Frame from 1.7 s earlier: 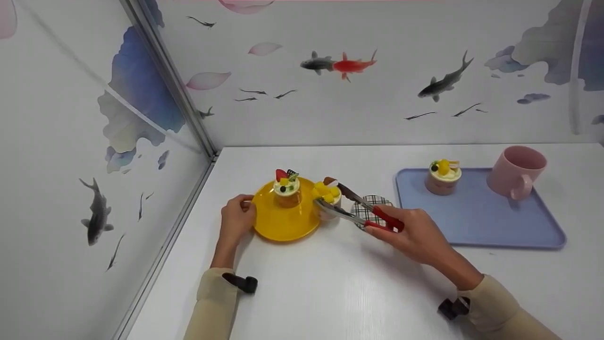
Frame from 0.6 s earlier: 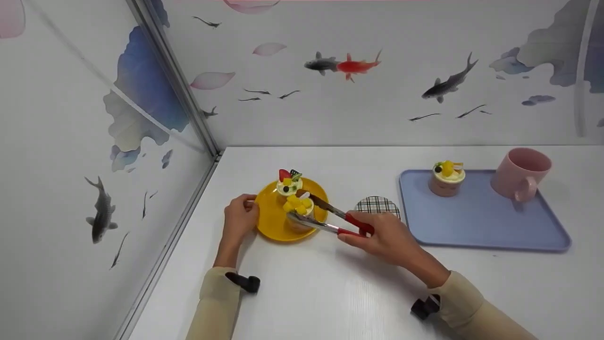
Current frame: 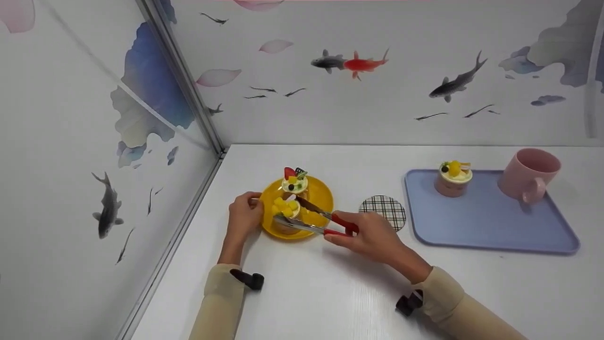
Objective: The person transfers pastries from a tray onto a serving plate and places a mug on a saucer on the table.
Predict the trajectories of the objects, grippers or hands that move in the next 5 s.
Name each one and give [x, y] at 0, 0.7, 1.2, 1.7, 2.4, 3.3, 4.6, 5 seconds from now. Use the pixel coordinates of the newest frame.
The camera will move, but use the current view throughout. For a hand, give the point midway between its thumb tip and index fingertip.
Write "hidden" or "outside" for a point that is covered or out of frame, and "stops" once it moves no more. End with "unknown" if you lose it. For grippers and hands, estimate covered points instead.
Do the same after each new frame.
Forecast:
metal tongs with red handles: [321, 222] [312, 216] [316, 221] [336, 231] [369, 221] [415, 218] [471, 199] [485, 194]
right hand: [333, 227] [323, 223] [329, 229] [346, 239] [381, 230] [424, 226] [482, 210] [494, 207]

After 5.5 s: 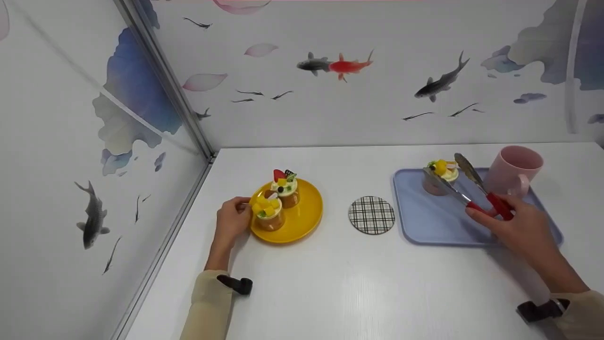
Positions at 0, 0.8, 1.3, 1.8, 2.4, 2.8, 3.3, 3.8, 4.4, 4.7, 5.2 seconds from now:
metal tongs with red handles: [475, 196] [469, 200] [467, 201] [467, 201] [469, 200] [470, 200] [467, 200] [459, 200] [450, 201] [443, 203] [431, 206]
pastry topped with blueberry and orange: [441, 178] [441, 178] [441, 177] [442, 176] [443, 176] [443, 175] [438, 174] [430, 175] [418, 177] [412, 178] [398, 181]
right hand: [482, 207] [477, 210] [475, 210] [475, 211] [474, 212] [475, 212] [473, 212] [468, 211] [457, 213] [450, 213] [438, 215]

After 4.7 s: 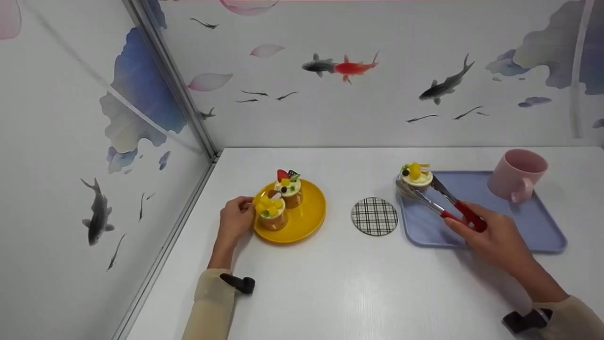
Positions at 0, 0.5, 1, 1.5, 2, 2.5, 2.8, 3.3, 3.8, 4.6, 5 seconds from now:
metal tongs with red handles: [446, 205] [434, 208] [424, 209] [410, 211] [398, 213] [389, 216] [385, 216] [379, 219] [371, 219] [357, 221] [351, 219]
pastry topped with blueberry and orange: [415, 180] [402, 183] [391, 185] [378, 189] [366, 192] [355, 195] [352, 196] [346, 198] [338, 200] [324, 202] [319, 202]
right hand: [453, 215] [441, 217] [432, 218] [418, 220] [407, 222] [396, 226] [393, 225] [387, 227] [378, 229] [364, 232] [359, 229]

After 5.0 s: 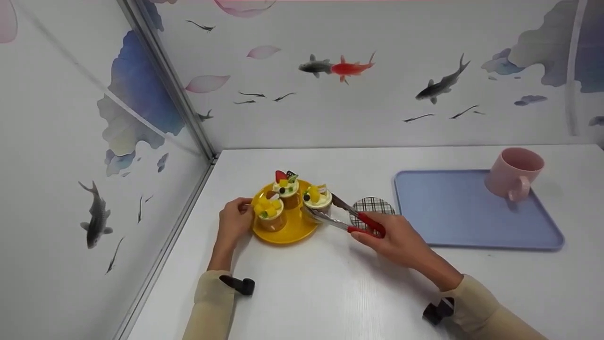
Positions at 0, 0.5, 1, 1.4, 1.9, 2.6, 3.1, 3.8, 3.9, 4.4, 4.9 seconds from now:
metal tongs with red handles: [349, 219] [341, 217] [336, 219] [332, 220] [336, 225] [345, 227] [357, 227] [371, 227] [376, 227] [398, 225] [421, 227]
pastry topped with blueberry and orange: [317, 202] [310, 200] [304, 203] [300, 207] stops
right hand: [358, 229] [352, 226] [345, 228] [342, 232] [346, 235] [354, 237] [367, 239] [380, 237] [386, 236] [407, 235] [429, 236]

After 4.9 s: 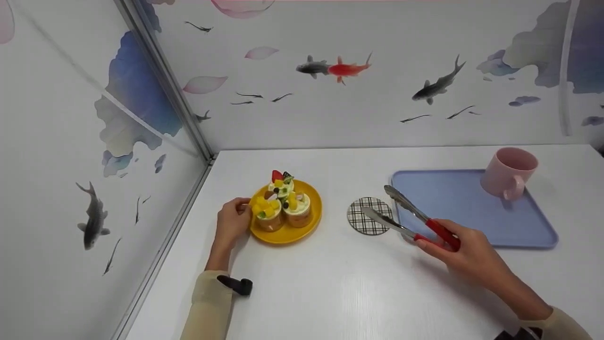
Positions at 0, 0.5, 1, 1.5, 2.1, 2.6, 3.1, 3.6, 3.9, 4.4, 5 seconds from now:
metal tongs with red handles: [418, 227] [431, 228] [441, 227] [470, 231] [500, 242] [522, 247] [532, 256] [536, 269] stops
left hand: [256, 204] [255, 202] [258, 184] [305, 187] [335, 200] [350, 208] [357, 213] [359, 216] stops
right hand: [426, 235] [439, 236] [448, 236] [474, 239] [508, 251] [530, 258] [542, 265] [541, 279] [540, 281] [547, 258] [546, 210]

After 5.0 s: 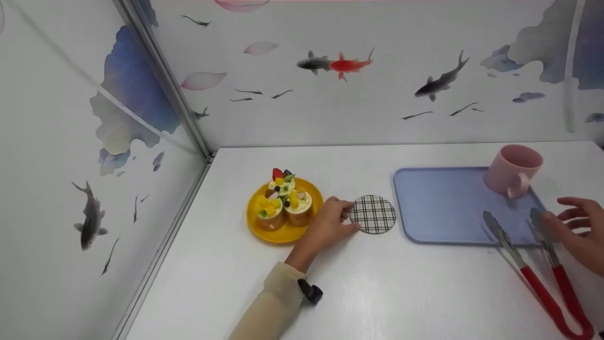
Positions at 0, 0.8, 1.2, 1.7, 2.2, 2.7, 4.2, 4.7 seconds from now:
pink mug: [513, 170] [513, 170] [513, 170] [511, 170] [511, 170] [510, 166] [468, 159] [441, 169]
right hand: [551, 208] [517, 186] [515, 185] [513, 187] [514, 189] [518, 186] [486, 180] [462, 187]

